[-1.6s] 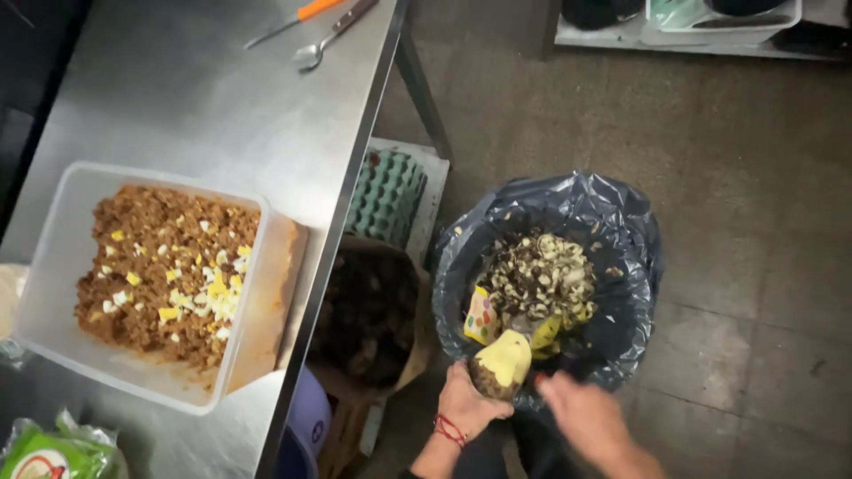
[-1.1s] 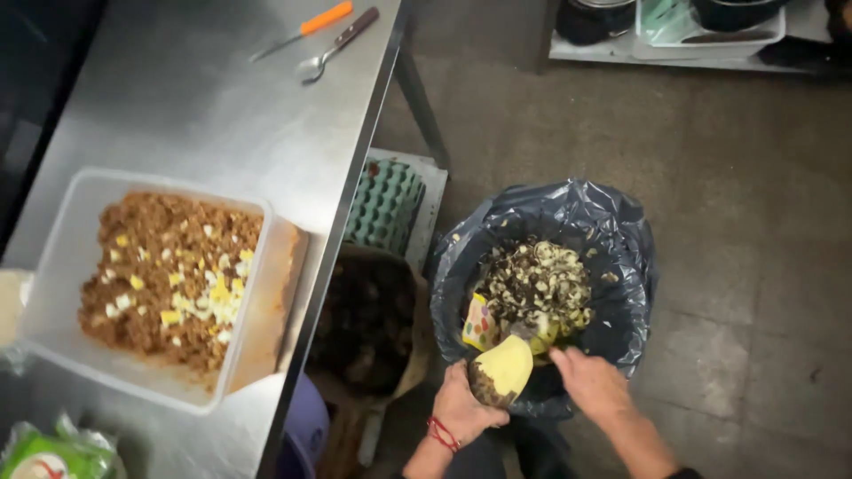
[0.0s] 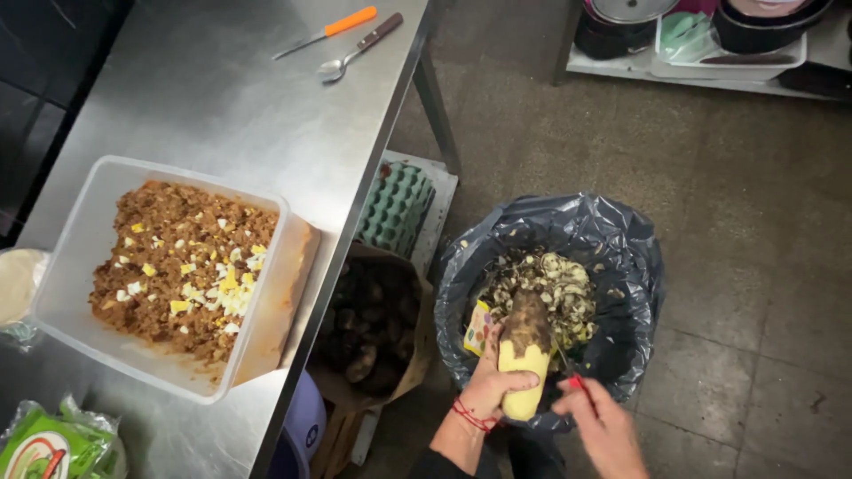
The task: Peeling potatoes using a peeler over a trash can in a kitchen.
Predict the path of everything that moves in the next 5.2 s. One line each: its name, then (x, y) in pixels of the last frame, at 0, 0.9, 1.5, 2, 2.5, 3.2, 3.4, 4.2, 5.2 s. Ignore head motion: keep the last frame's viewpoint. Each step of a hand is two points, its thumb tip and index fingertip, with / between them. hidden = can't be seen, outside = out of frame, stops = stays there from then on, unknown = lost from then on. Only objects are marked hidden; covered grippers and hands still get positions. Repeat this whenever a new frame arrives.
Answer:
large potato: (524, 357) (503, 390) (506, 404) (501, 389) (506, 413) (522, 412) (514, 411) (515, 392) (509, 389)
red-handled peeler: (571, 375) (538, 369) (555, 362) (534, 384) (557, 361) (575, 367) (543, 413) (547, 387) (541, 387)
left hand: (530, 377)/(519, 318) (511, 421)/(507, 369) (516, 435)/(507, 373) (507, 433)/(492, 365) (511, 449)/(501, 378) (532, 446)/(509, 373) (527, 441)/(508, 372) (528, 429)/(502, 358) (523, 420)/(503, 356)
right hand: (565, 393)/(559, 383) (552, 369)/(565, 378) (559, 383)/(576, 390) (548, 384)/(559, 389) (566, 372)/(574, 382) (576, 393)/(592, 395) (555, 415)/(570, 414) (556, 389)/(568, 394) (555, 382)/(566, 390)

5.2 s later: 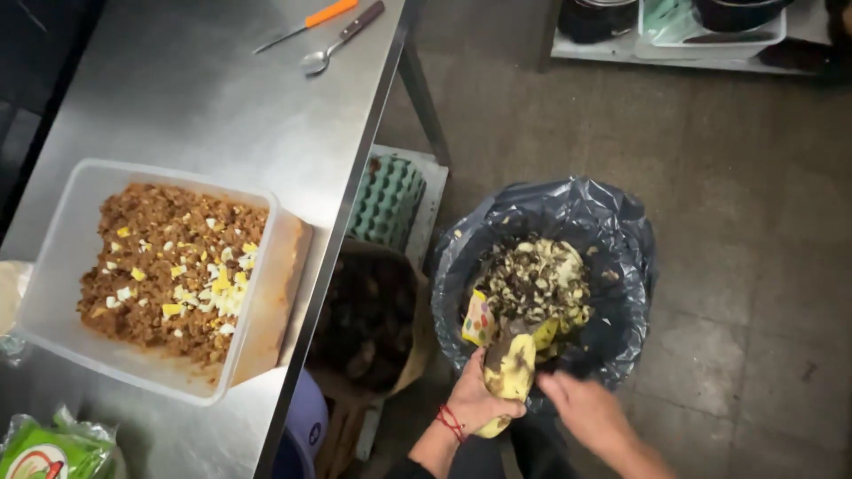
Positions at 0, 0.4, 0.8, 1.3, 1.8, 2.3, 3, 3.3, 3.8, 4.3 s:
large potato: (509, 377) (520, 375) (504, 373) (491, 381) (501, 390) (504, 385) (508, 381) (507, 380) (500, 380) (504, 390)
red-handled peeler: (541, 374) (564, 339) (532, 387) (526, 356) (542, 359) (544, 349) (536, 361) (530, 366) (530, 357) (557, 350)
left hand: (524, 407)/(502, 345) (527, 398)/(492, 333) (514, 394)/(506, 346) (500, 389)/(507, 364) (507, 403)/(514, 372) (511, 403)/(519, 375) (521, 405)/(522, 373) (520, 402)/(517, 369) (510, 410)/(495, 362) (507, 411)/(497, 359)
right hand: (554, 368)/(565, 376) (547, 349)/(539, 348) (545, 388)/(550, 384) (537, 365)/(548, 367) (543, 369)/(552, 374) (553, 360)/(556, 365) (543, 372)/(553, 374) (535, 374)/(542, 376) (543, 359)/(548, 364) (569, 350)/(552, 359)

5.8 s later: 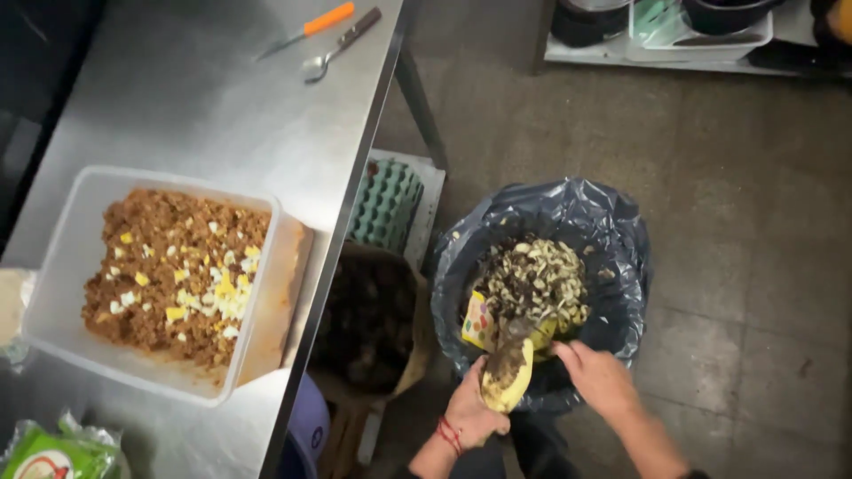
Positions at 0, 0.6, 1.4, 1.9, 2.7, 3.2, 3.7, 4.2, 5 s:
large potato: (507, 377) (508, 384) (507, 378) (486, 385) (492, 395) (496, 392) (496, 395) stops
red-handled peeler: (555, 346) (560, 346) (544, 371) (531, 355) (536, 367) (536, 380) (546, 351) (542, 371) (547, 369)
left hand: (510, 420)/(490, 355) (511, 433)/(486, 357) (514, 401)/(513, 365) (492, 399)/(495, 372) (502, 415)/(497, 371) (495, 418)/(494, 369) (494, 419)/(497, 370) (495, 433)/(497, 369) (496, 410)/(513, 366)
right hand: (553, 360)/(561, 367) (563, 353)/(568, 365) (549, 381)/(560, 380) (543, 367)/(550, 371) (536, 382)/(552, 383) (542, 379)/(554, 381) (547, 364)/(561, 365) (549, 369)/(561, 372) (558, 380)/(552, 376)

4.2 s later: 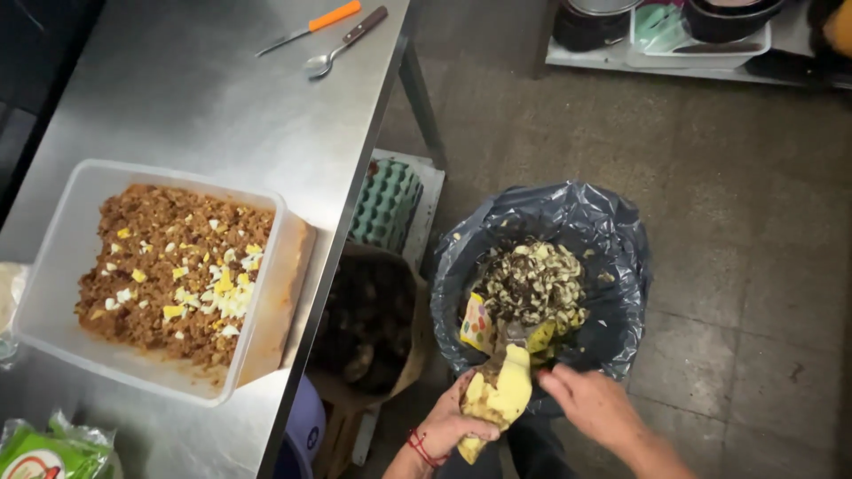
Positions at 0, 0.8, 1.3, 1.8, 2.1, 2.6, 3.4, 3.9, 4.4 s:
large potato: (497, 397) (500, 401) (489, 384) (494, 400) (496, 400) (495, 395) (491, 406) (483, 395) (507, 382)
red-handled peeler: (541, 371) (546, 370) (516, 363) (538, 362) (539, 361) (521, 390) (551, 361) stops
left hand: (496, 434)/(496, 370) (497, 412)/(512, 367) (496, 393)/(495, 357) (504, 411)/(489, 366) (507, 416)/(491, 363) (502, 412)/(495, 361) (494, 422)/(490, 367) (478, 398)/(492, 360) (508, 410)/(503, 352)
right hand: (548, 369)/(560, 372) (557, 381)/(551, 376) (522, 373)/(534, 372) (539, 379)/(549, 384) (540, 380)/(551, 385) (535, 385)/(544, 388) (543, 374)/(556, 379) (576, 371)/(574, 375) (555, 371)/(564, 373)

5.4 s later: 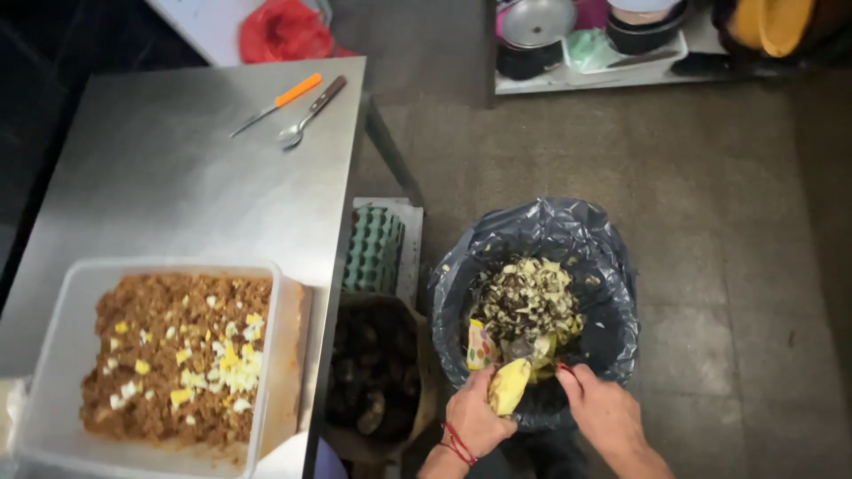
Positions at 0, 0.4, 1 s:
left hand: (508, 416)/(493, 363) (514, 414)/(501, 362) (523, 415)/(511, 362)

